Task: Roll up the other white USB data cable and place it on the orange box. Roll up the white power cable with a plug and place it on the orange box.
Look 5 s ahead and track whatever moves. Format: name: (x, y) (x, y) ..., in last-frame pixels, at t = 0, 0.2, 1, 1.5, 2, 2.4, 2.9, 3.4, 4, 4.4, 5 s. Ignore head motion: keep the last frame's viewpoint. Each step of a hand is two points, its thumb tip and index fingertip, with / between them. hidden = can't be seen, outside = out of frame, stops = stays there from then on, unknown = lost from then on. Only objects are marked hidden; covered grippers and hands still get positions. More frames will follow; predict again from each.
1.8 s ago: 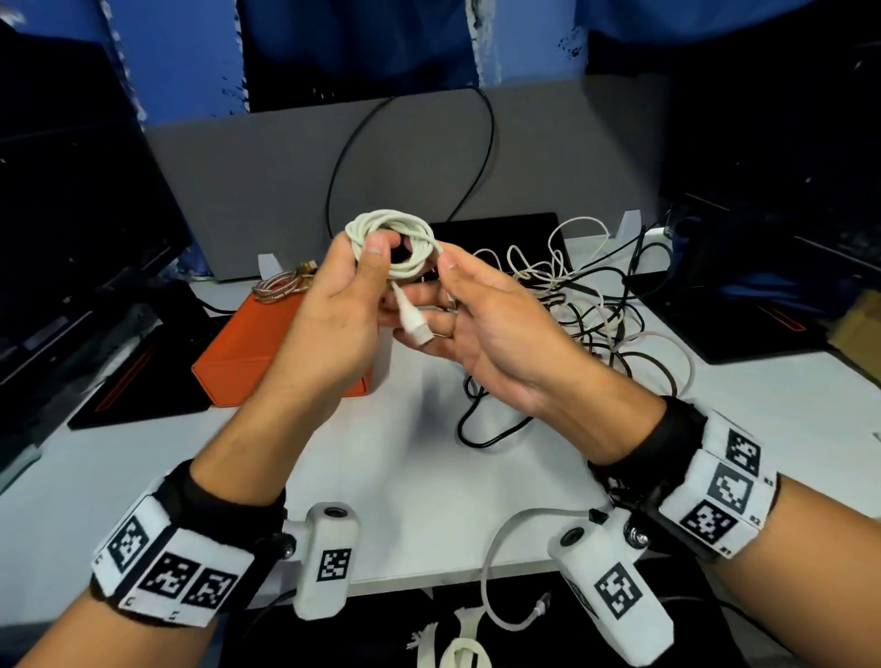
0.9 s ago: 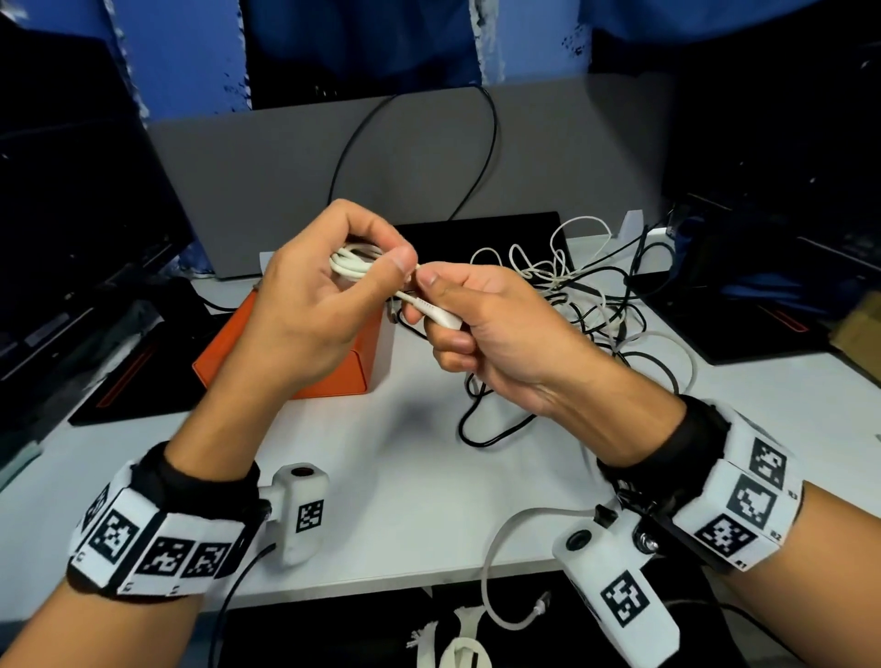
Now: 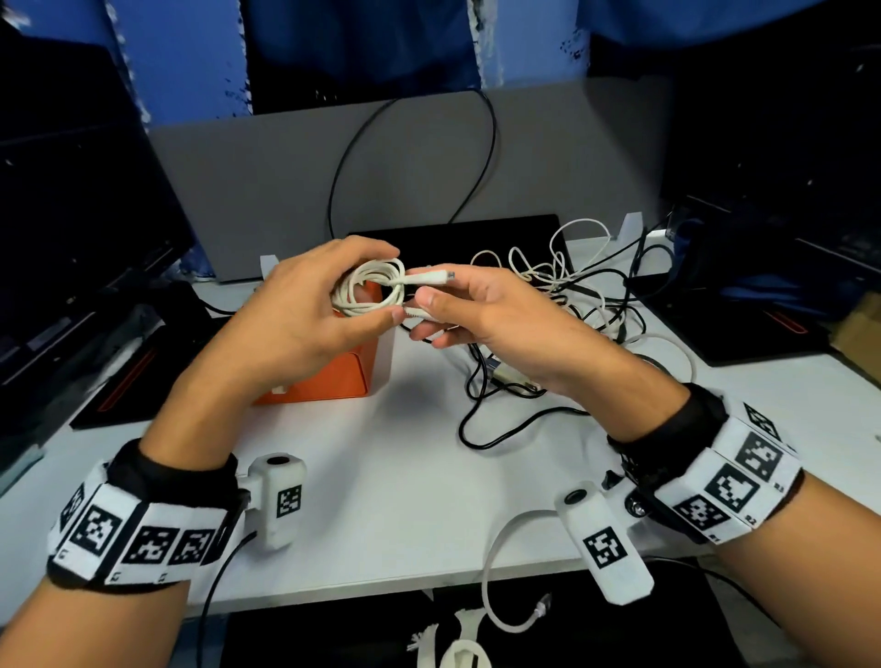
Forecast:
white USB data cable: (372, 287) (338, 278) (275, 299) stops
white power cable with plug: (512, 375) (512, 375) (512, 375) (512, 375) (512, 375) (501, 367) (510, 353) (485, 318) (471, 285) (448, 291) (523, 271)
black USB data cable: (578, 306) (578, 306) (578, 306) (578, 306) (578, 306) (578, 306) (578, 306) (482, 327) (440, 215) (415, 195) (491, 346)
left hand: (399, 314)/(398, 260) (361, 300)/(354, 254) (287, 316)/(293, 296) (283, 321)/(281, 299) (271, 297)/(260, 256) (470, 298)/(472, 297) (474, 326)/(462, 336) (466, 309)/(454, 321) (421, 149)/(447, 186) (383, 98)/(421, 145) (463, 222)/(500, 225)
right hand: (421, 296)/(397, 285) (429, 296)/(420, 272) (457, 378)/(451, 365) (481, 383)/(481, 363) (507, 391)/(498, 360) (500, 394)/(493, 370) (534, 345)/(526, 321) (557, 327)/(553, 306) (535, 311)/(531, 275) (536, 317)/(539, 292) (581, 238)/(567, 246)

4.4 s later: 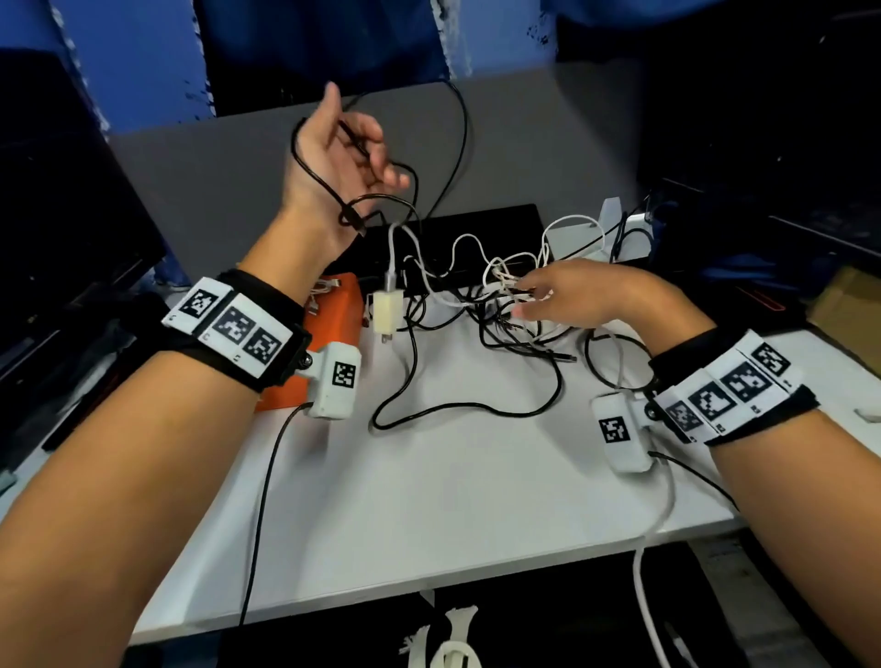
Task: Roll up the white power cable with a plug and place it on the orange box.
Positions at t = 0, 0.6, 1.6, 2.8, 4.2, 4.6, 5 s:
white power cable with plug: (413, 289) (490, 264) (542, 146) (494, 168) (365, 309) (377, 318) (381, 323)
black USB data cable: (351, 193) (430, 364) stops
left hand: (339, 93)/(380, 140) (432, 217)/(470, 218) (439, 157)/(444, 201) (374, 188)/(391, 223) (357, 268)/(395, 300) (372, 272)/(384, 309) (371, 261)/(401, 295)
right hand: (513, 310)/(516, 284) (553, 228)/(540, 236) (678, 8)/(670, 35) (611, 151)/(609, 145) (397, 264)/(384, 275) (403, 252)/(423, 293) (402, 251)/(428, 295)

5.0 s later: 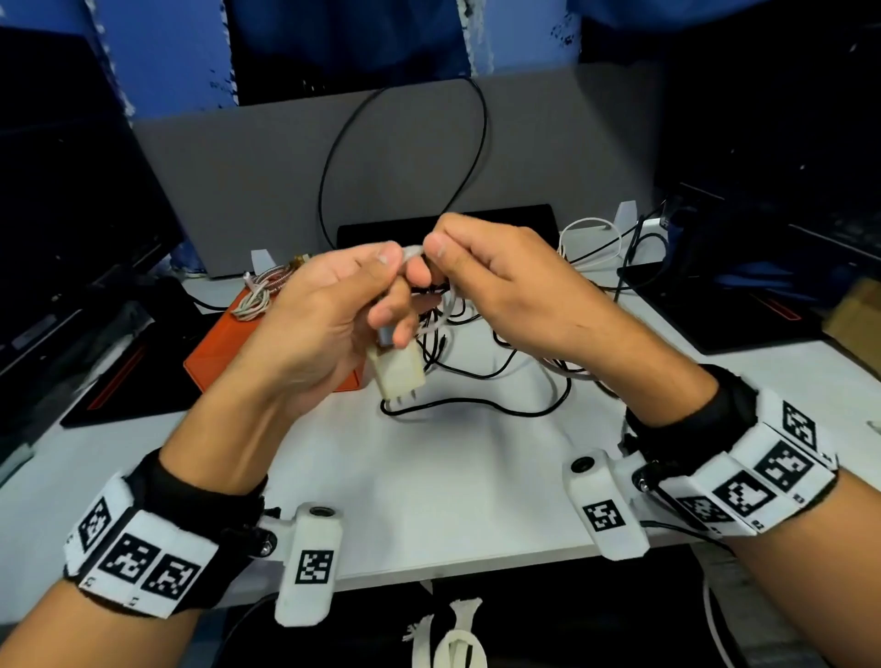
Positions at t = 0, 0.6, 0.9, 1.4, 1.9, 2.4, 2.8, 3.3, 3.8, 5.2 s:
white power cable with plug: (410, 310) (408, 281) (379, 275) (393, 315) (411, 321) (353, 257) (386, 310) (393, 324) (395, 267) (422, 285)
left hand: (395, 252)/(424, 286) (392, 254)/(418, 288) (346, 213)/(395, 208) (411, 263)/(423, 308) (404, 272)/(456, 295) (324, 198)/(371, 185) (405, 264)/(407, 317) (395, 277)/(407, 322) (361, 222)/(389, 241) (391, 238)/(419, 267)
right hand: (427, 243)/(450, 288) (447, 211)/(462, 244) (428, 291)/(420, 296) (417, 265)/(437, 255) (421, 235)/(454, 287) (415, 313)/(405, 323) (405, 279)/(431, 277) (412, 263)/(423, 299) (448, 234)/(424, 240) (442, 221)/(440, 268)

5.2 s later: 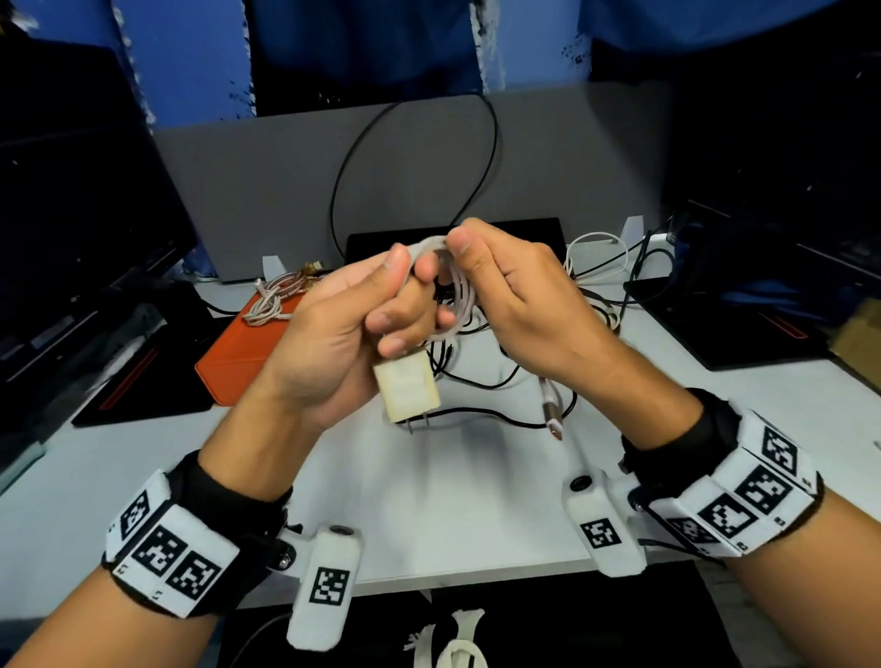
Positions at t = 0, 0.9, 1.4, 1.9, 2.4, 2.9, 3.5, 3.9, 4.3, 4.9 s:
white power cable with plug: (435, 296) (432, 278) (399, 284) (411, 299) (406, 269) (439, 278) (416, 253) (436, 253) (466, 253) (447, 279)
left hand: (407, 251)/(433, 280) (425, 272)/(457, 291) (403, 258)/(424, 288) (429, 278)/(420, 322) (360, 216)/(415, 235) (429, 261)/(418, 319) (394, 220)/(428, 256) (407, 229)/(436, 279) (438, 343)/(444, 329) (424, 256)/(411, 230)
right hand: (456, 235)/(452, 280) (474, 238)/(496, 290) (438, 286)/(428, 212) (449, 262)/(428, 224) (436, 299)/(419, 304) (409, 317)/(465, 331) (445, 237)/(434, 288) (478, 201)/(446, 253) (499, 182)/(506, 240) (458, 229)/(477, 286)

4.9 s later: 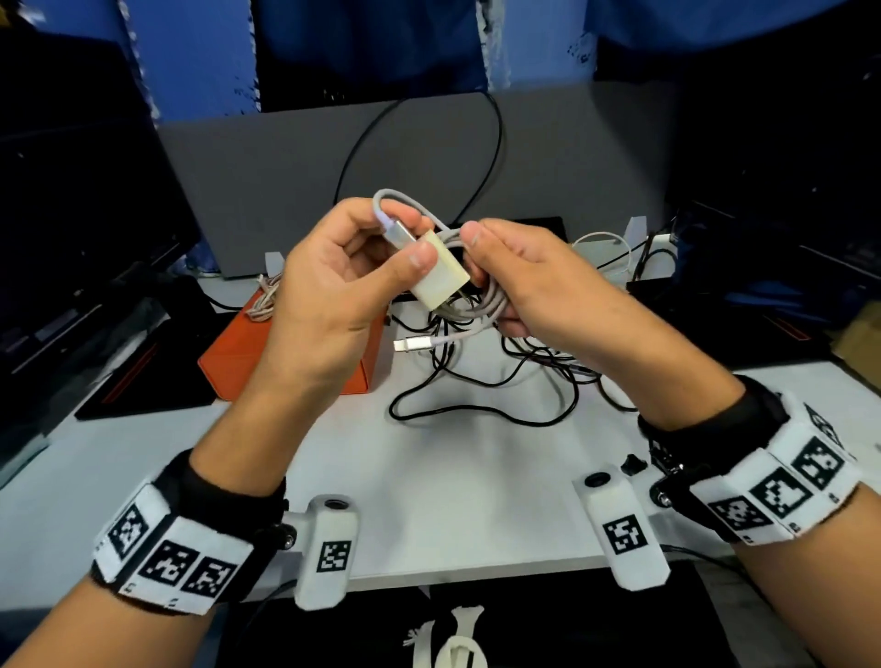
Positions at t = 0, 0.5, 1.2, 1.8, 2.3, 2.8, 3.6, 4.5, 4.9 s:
white power cable with plug: (452, 275) (446, 282) (417, 305) (447, 310) (427, 277) (420, 267) (422, 271) (381, 283) (371, 293)
left hand: (429, 253)/(417, 227) (450, 266)/(429, 233) (456, 312)/(457, 280) (434, 286)/(451, 308) (413, 263)/(414, 281) (408, 251)/(411, 268) (415, 262)/(397, 286) (357, 221)/(382, 249) (354, 247)/(391, 256)
right hand: (464, 226)/(481, 283) (454, 235)/(440, 282) (427, 265)/(409, 298) (452, 254)/(440, 278) (457, 287)/(450, 289) (486, 245)/(484, 253) (436, 294)/(417, 287) (434, 296)/(413, 312) (429, 299)/(409, 315)

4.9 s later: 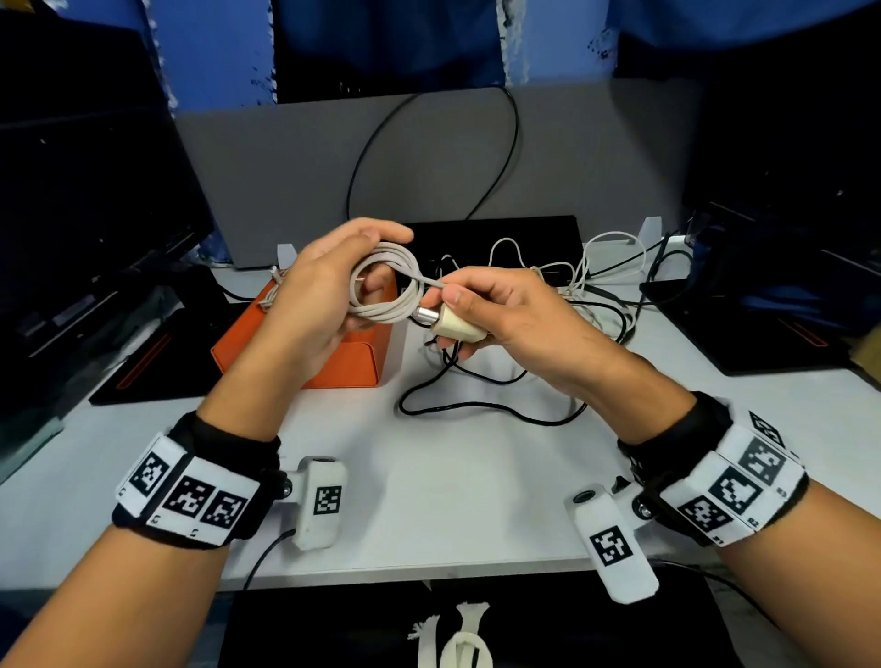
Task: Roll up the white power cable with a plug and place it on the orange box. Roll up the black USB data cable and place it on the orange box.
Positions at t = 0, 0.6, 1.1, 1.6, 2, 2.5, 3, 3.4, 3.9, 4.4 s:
white power cable with plug: (391, 285) (435, 245) (385, 263) (331, 279) (324, 261) (297, 296) (307, 274) stops
black USB data cable: (485, 372) (485, 372) (485, 372) (485, 372) (485, 372) (485, 372) (499, 326) (539, 285) (550, 156) (538, 255)
left hand: (370, 240)/(407, 250) (449, 266)/(468, 294) (379, 273)/(385, 293) (314, 313)/(312, 295) (298, 317)/(305, 303) (339, 266)/(331, 245) (479, 324)/(481, 319) (505, 273)/(504, 290) (442, 220)/(442, 245) (511, 183)/(531, 220)
right hand: (444, 294)/(425, 309) (471, 274)/(446, 277) (423, 330)/(405, 304) (441, 338)/(427, 327) (447, 334)/(434, 326) (493, 344)/(505, 345) (520, 372)/(518, 372) (539, 271)/(538, 276) (660, 132)/(638, 165) (565, 179)/(564, 199)

